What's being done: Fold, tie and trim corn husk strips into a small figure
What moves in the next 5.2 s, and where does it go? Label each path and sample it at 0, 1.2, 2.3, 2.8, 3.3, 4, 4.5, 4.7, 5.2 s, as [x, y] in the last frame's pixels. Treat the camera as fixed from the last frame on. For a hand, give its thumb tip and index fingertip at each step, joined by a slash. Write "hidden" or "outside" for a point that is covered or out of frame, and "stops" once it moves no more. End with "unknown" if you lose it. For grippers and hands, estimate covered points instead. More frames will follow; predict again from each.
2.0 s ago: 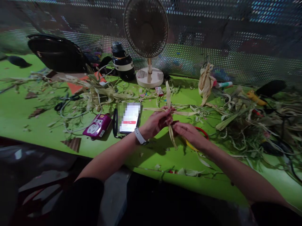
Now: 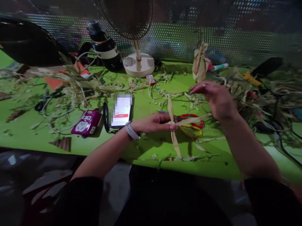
cross-shaped woven corn husk strips: [173, 126] [171, 106] [164, 102] [172, 109] [173, 117] [172, 112] [172, 110] [173, 114] [163, 98]
left hand: [176, 131]/[181, 127] [170, 104]/[176, 106] [165, 103]/[164, 100] [173, 110]/[176, 111] [177, 119]/[179, 120] [174, 119]/[176, 112] [171, 109]/[173, 107] [176, 116]/[175, 115] [163, 100]/[164, 97]
right hand: [202, 85]/[192, 94] [183, 94]/[181, 95] [172, 113]/[167, 111] [171, 109]/[170, 106] [174, 105]/[178, 109] [177, 105]/[177, 108] [178, 105]/[182, 114] [174, 103]/[183, 117] [175, 107]/[175, 110]

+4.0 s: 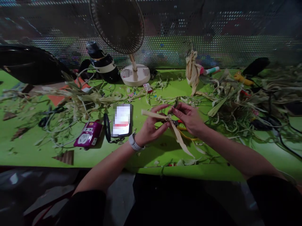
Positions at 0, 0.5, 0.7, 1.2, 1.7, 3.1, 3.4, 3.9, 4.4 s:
cross-shaped woven corn husk strips: [169, 118] [169, 116] [170, 119] [160, 105] [160, 110] [165, 115] [160, 111] [167, 117] [169, 112]
left hand: [171, 124]/[173, 117] [168, 114]/[171, 112] [173, 121]/[173, 120] [160, 107]/[160, 104] [161, 109]/[158, 109] [168, 117]/[169, 114] [162, 110]/[163, 111] [167, 123]/[170, 123] [169, 116]/[167, 111]
right hand: [172, 111]/[174, 114] [174, 111]/[180, 119] [170, 109]/[180, 121] [173, 113]/[172, 115] [162, 121]/[166, 130] [170, 115]/[171, 115] [173, 119]/[165, 120] [170, 117]/[168, 117] [170, 111]/[172, 113]

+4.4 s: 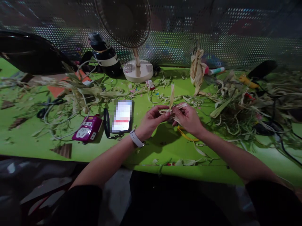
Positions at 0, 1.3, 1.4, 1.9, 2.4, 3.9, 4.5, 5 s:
cross-shaped woven corn husk strips: [171, 110] [168, 115] [168, 115] [168, 115] [166, 115] [165, 111] [168, 114] [173, 121]
left hand: [171, 115]/[169, 110] [165, 116]/[167, 118] [165, 114]/[166, 117] [170, 116]/[168, 112] [168, 115]/[164, 114] [169, 115]/[160, 110] [170, 119]/[164, 115] [172, 127]/[169, 120]
right hand: [172, 110]/[174, 112] [171, 110]/[174, 115] [170, 110]/[174, 115] [172, 110]/[176, 115] [174, 124]/[169, 122] [171, 115]/[172, 117] [172, 115]/[175, 108] [169, 117]/[174, 117]

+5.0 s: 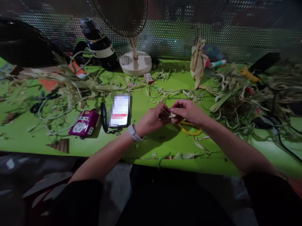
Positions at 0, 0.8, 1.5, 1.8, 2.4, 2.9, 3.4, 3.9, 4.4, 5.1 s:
cross-shaped woven corn husk strips: [172, 116] [178, 123] [164, 104] [160, 99] [156, 99] [163, 101] [164, 104] [168, 106] [167, 111] [170, 117]
left hand: [170, 121]/[168, 114] [179, 130]/[180, 130] [168, 104]/[167, 104] [165, 102]/[163, 99] [163, 99]/[162, 99] [163, 101]/[167, 98] [167, 106]/[167, 99] [167, 106]/[168, 102] [172, 114]/[168, 112] [176, 119]/[177, 123]
right hand: [168, 111]/[173, 112] [168, 103]/[173, 107] [182, 92]/[183, 98] [170, 110]/[167, 114] [156, 127]/[160, 131] [177, 99]/[173, 110] [166, 113]/[170, 119] [175, 99]/[176, 112] [173, 102]/[178, 114] [169, 111]/[166, 113]

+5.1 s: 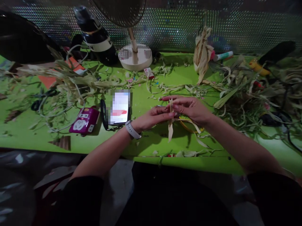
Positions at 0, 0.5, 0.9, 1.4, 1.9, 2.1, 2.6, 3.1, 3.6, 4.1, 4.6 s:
cross-shaped woven corn husk strips: [171, 114] [174, 122] [165, 97] [161, 96] [161, 97] [162, 96] [160, 96] [165, 99] [163, 98] [170, 110] [169, 104]
left hand: [177, 116]/[179, 121] [183, 126]/[183, 130] [164, 98]/[168, 95] [161, 98]/[163, 94] [161, 97]/[161, 96] [162, 97]/[162, 94] [161, 96]/[158, 91] [167, 98]/[167, 97] [167, 99]/[165, 96] [176, 108]/[174, 112] [169, 101]/[173, 103]
right hand: [171, 108]/[167, 110] [167, 105]/[168, 108] [189, 86]/[188, 93] [160, 116]/[161, 115] [162, 115]/[165, 119] [162, 113]/[166, 118] [160, 116]/[165, 122] [171, 104]/[174, 109] [165, 112]/[173, 118] [172, 96]/[180, 111] [193, 81]/[191, 97]

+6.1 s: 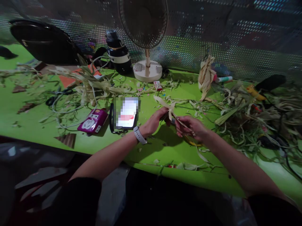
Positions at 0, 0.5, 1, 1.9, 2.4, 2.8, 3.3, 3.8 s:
cross-shaped woven corn husk strips: [171, 110] [174, 116] [172, 115] [174, 128] [174, 128] [176, 143] [184, 157] [173, 117]
left hand: [168, 108]/[169, 120] [178, 115]/[167, 126] [175, 116]/[171, 125] [181, 136]/[180, 136] [182, 129]/[174, 136] [190, 146]/[174, 152] [199, 161]/[179, 165] [176, 118]/[175, 119]
right hand: [177, 119]/[180, 128] [178, 121]/[180, 130] [179, 118]/[182, 126] [180, 115]/[182, 124] [176, 117]/[183, 127] [179, 120]/[168, 124] [165, 140]/[167, 139] [173, 131]/[180, 139]

